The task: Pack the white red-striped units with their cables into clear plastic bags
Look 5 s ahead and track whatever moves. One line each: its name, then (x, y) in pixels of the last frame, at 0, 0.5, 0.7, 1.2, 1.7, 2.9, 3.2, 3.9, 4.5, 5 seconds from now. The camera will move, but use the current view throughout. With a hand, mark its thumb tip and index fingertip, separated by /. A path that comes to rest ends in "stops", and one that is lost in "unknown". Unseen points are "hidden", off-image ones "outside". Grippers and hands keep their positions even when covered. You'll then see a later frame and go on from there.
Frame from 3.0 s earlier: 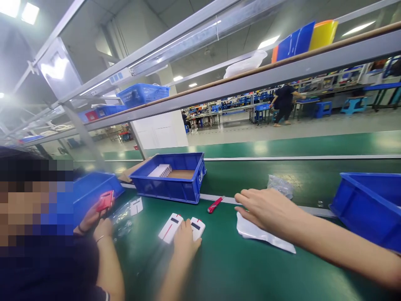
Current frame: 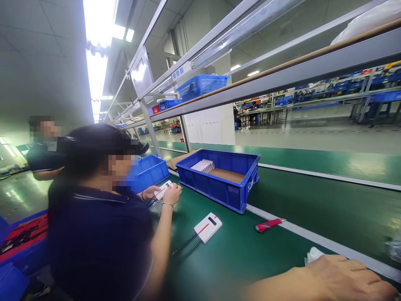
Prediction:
white red-striped unit with black cable: hidden hidden hidden outside outside (357, 267) (361, 271) (366, 269) (381, 266) (364, 272)

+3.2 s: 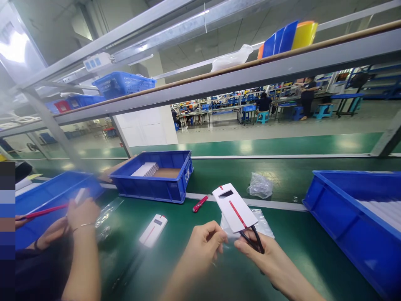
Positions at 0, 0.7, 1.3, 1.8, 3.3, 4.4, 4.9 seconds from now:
white red-striped unit with black cable: (234, 208) (235, 206) (239, 201) (235, 208) (234, 204) (223, 220) (225, 217)
clear plastic bag: (240, 231) (239, 227) (239, 232) (238, 236) (231, 238) (238, 252) (232, 249)
left hand: (225, 231)/(225, 245) (220, 226)/(221, 243) (229, 231)/(225, 243) (233, 234)/(229, 247) (234, 244)/(233, 254) (229, 247)/(218, 238) (239, 276)/(228, 264)
right hand: (234, 238)/(238, 248) (236, 233)/(239, 244) (239, 232)/(238, 238) (235, 238)/(245, 249) (236, 237)/(242, 238) (236, 256)/(240, 257) unknown

